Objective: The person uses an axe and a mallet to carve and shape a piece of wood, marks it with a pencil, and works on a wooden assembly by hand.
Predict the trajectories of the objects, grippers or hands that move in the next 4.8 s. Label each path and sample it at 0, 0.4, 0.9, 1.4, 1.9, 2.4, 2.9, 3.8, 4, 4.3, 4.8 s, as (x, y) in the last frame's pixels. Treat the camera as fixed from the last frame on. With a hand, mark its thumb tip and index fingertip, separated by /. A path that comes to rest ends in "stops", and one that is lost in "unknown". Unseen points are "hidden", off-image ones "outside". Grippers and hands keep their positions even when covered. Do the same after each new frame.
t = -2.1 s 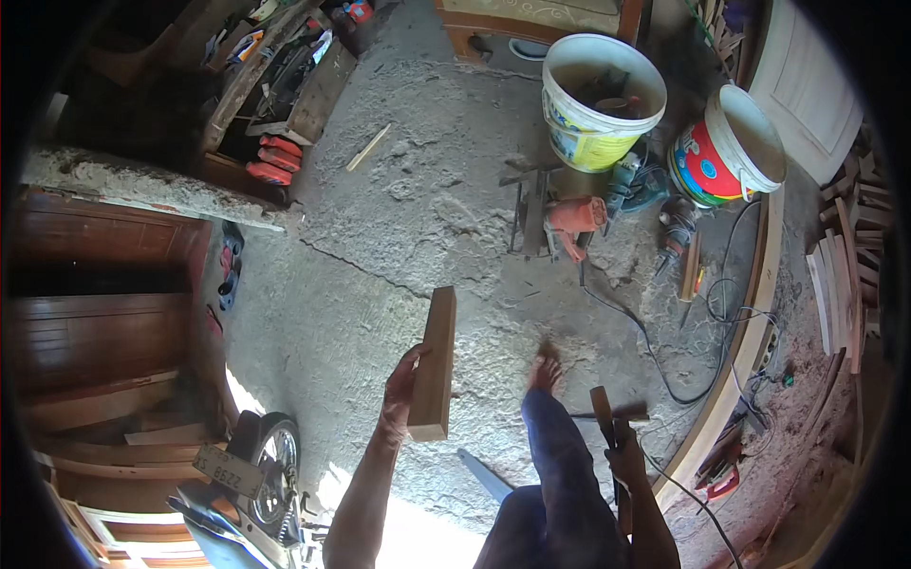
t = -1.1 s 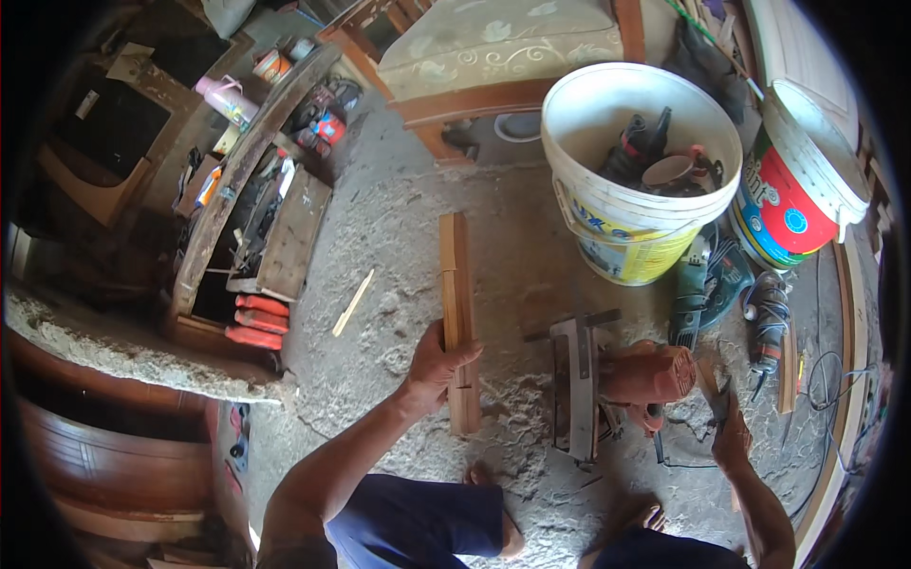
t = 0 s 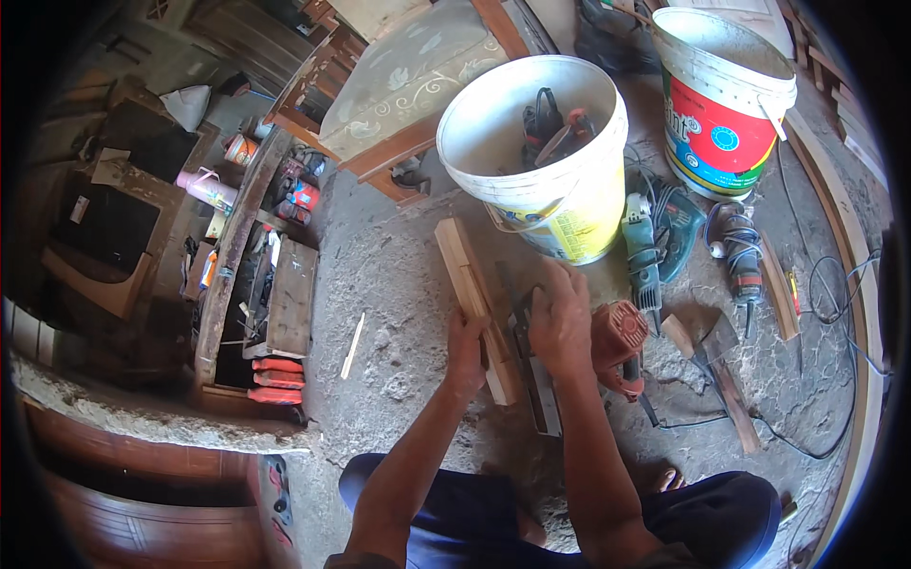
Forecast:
wooden block: (477, 309) (494, 306) (507, 303) (508, 311) (513, 307) (530, 306) (523, 306) (502, 322) (500, 325) (496, 327) (493, 328)
red circular saw: (595, 353) (600, 350) (598, 353) (599, 352) (594, 348) (586, 346) (577, 348) (576, 357) stops
left hand: (484, 317)/(478, 300) (497, 307)/(497, 295) (503, 299)/(514, 298) (512, 301)/(515, 303) (500, 296)/(512, 297) (518, 289)/(528, 291) (526, 291)/(524, 294) (504, 302)/(510, 299) (502, 306)/(511, 306) (500, 313)/(502, 308) (494, 309)/(499, 304)
right hand: (546, 290)/(551, 263) (545, 288)/(541, 279) (542, 292)/(537, 282) (543, 293)/(536, 287) (545, 291)/(534, 288) (559, 287)/(551, 284) (559, 291)/(549, 286) (596, 277)/(591, 268) (590, 297)/(587, 292) (582, 303)/(581, 299) (582, 307)/(579, 303)

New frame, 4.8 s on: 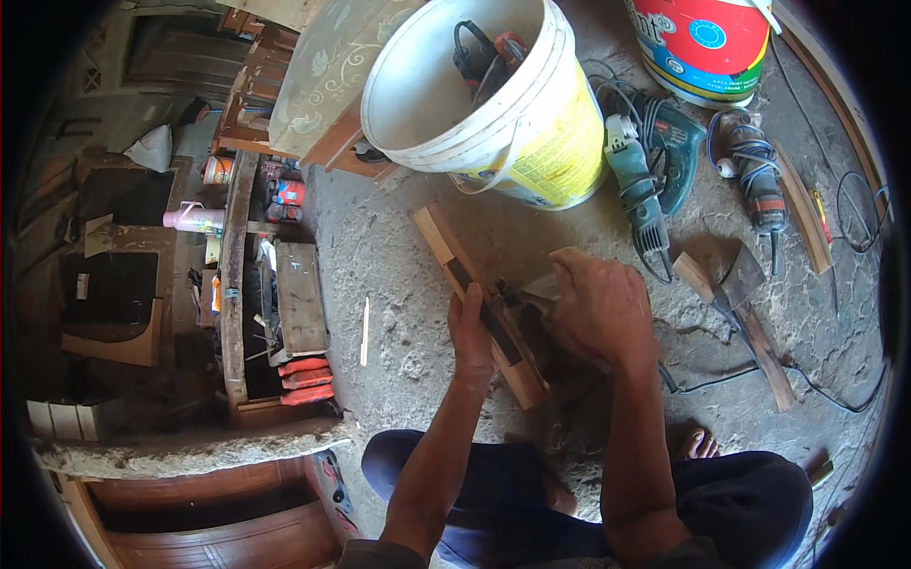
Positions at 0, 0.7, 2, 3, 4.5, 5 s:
wooden block: (478, 303) (479, 308) (506, 288) (503, 287) (485, 300) (495, 293)
red circular saw: (567, 333) (566, 337) (578, 333) (588, 331) (568, 333) (571, 332)
left hand: (473, 284)/(482, 274) (475, 279)/(484, 274) (499, 275)/(509, 276) (477, 272)/(505, 284) (482, 282)/(487, 278) (492, 270)/(497, 275)
right hand: (566, 270)/(565, 264) (569, 267)/(569, 260) (582, 255)/(584, 240) (589, 256)/(594, 238) (571, 280)/(577, 257) (567, 298)/(579, 259)

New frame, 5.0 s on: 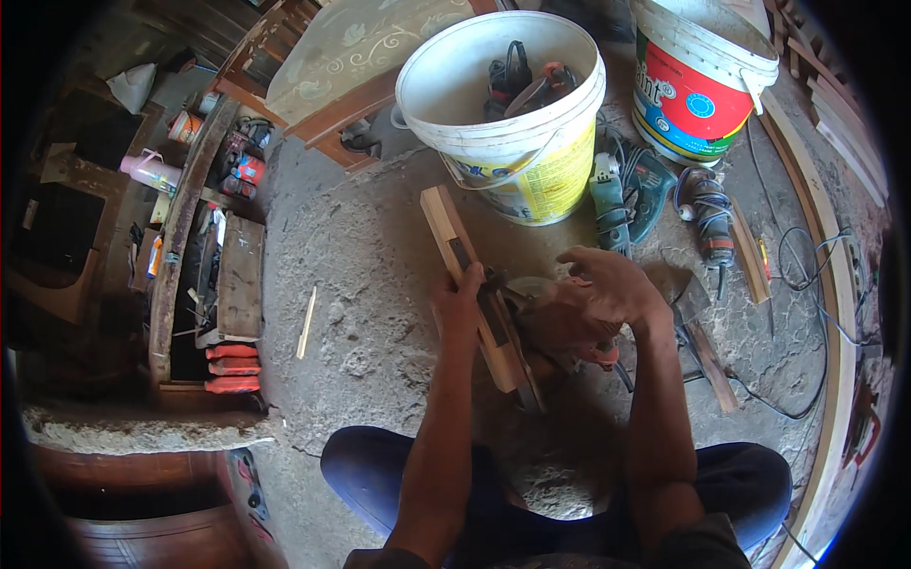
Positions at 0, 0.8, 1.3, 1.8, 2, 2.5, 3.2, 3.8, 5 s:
wooden block: (473, 287) (472, 290) (481, 318) (472, 317) (467, 317) (471, 316) (480, 313) stops
red circular saw: (552, 324) (542, 356) (552, 390) (548, 383) stops
left hand: (475, 264)/(476, 272) (477, 273)/(479, 281) (485, 318)/(488, 314) (470, 311)/(483, 306) (454, 312)/(471, 316) (454, 325)/(471, 326) (474, 330)/(477, 325) (461, 323)/(477, 324) (490, 336)/(484, 325)
right hand: (555, 291)/(562, 262) (561, 380)/(544, 343) (546, 448)/(554, 411) (530, 460)/(547, 422) (531, 461)/(547, 420) (542, 464)/(541, 422) (553, 468)/(535, 415) (543, 460)/(540, 414) (547, 462)/(548, 421)

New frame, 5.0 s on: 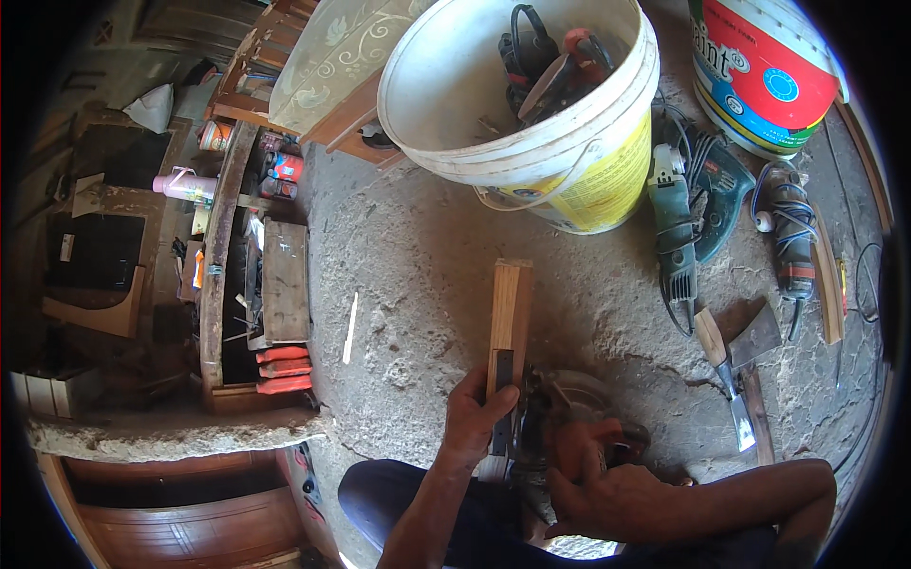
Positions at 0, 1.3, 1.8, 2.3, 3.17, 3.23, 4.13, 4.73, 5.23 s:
wooden block: (507, 358) (528, 379) (528, 369) (509, 325) (446, 327) (437, 331) (472, 385) (491, 370) (526, 358)
red circular saw: (574, 438) (576, 453) (565, 463) stops
left hand: (515, 389)/(513, 369) (534, 395)/(548, 368) (537, 384)/(539, 365) (511, 373)/(518, 339) (451, 384)/(459, 364) (444, 383)/(453, 370) (486, 402)/(476, 350) (506, 372)/(508, 336) (536, 365)/(530, 340)
right hand: (553, 532)/(568, 485) (602, 509)/(574, 467) (572, 520)/(549, 469) (656, 432)/(670, 388) unknown

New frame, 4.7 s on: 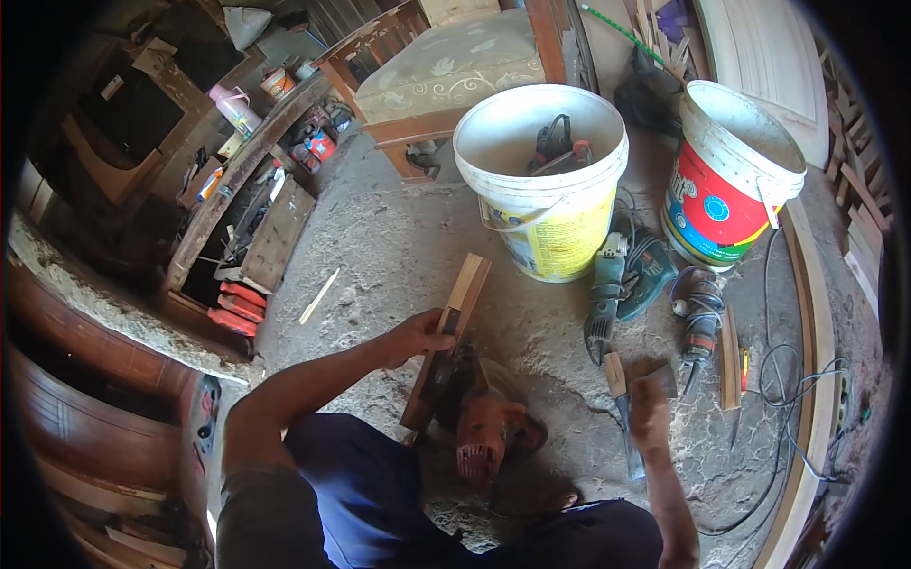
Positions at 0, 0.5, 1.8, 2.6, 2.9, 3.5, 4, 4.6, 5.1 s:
wooden block: (446, 339) (474, 340) (473, 343) (472, 338) (470, 335) (476, 342) stops
left hand: (459, 339)/(465, 321) (481, 344)/(481, 329) (480, 349)/(480, 334) (477, 348)/(481, 329) (474, 347)/(480, 326) (482, 349)/(484, 330) (483, 347)/(484, 328) (484, 343)/(485, 328) (479, 332)/(481, 312)
right hand: (646, 391)/(640, 390) (532, 339)/(533, 335) (484, 329)/(492, 327) (473, 324)/(482, 326) (469, 324)/(482, 329) (474, 323)/(483, 329) (480, 323)/(487, 330) (472, 322)/(478, 318) (473, 315)/(481, 324)

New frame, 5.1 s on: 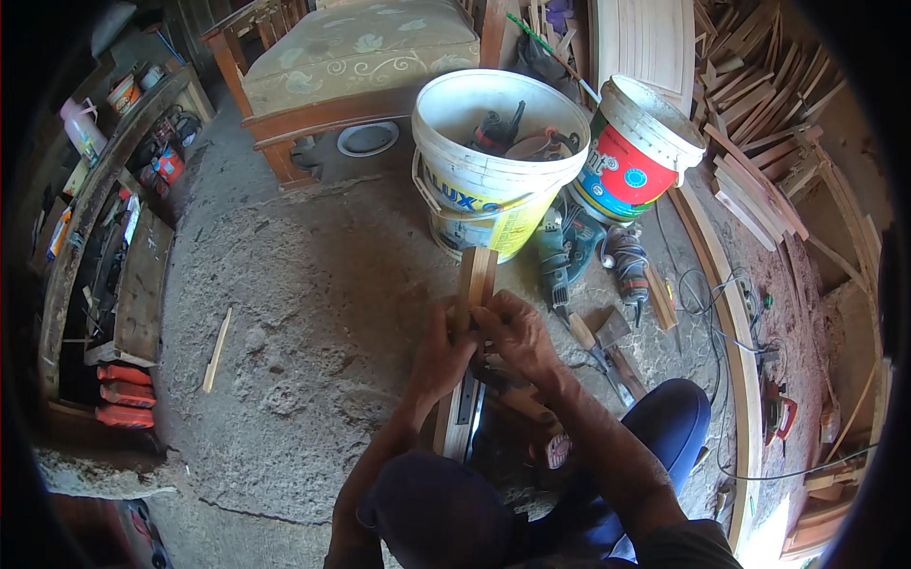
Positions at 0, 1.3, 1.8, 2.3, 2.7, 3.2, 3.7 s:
wooden block: (467, 346) (463, 345) (460, 348) (459, 346) (461, 344) (451, 332) (444, 319)
left hand: (473, 331)/(459, 311) (470, 324)/(466, 313) (465, 328)/(461, 311) (468, 329)/(453, 307) (474, 330)/(466, 310) (454, 332)/(451, 321) (451, 331)/(444, 317)
right hand: (477, 314)/(484, 322) (480, 329)/(483, 317) (477, 323)/(481, 318) (487, 322)/(486, 316) (486, 321)/(488, 319) (465, 339)/(471, 313) (460, 331)/(463, 311)

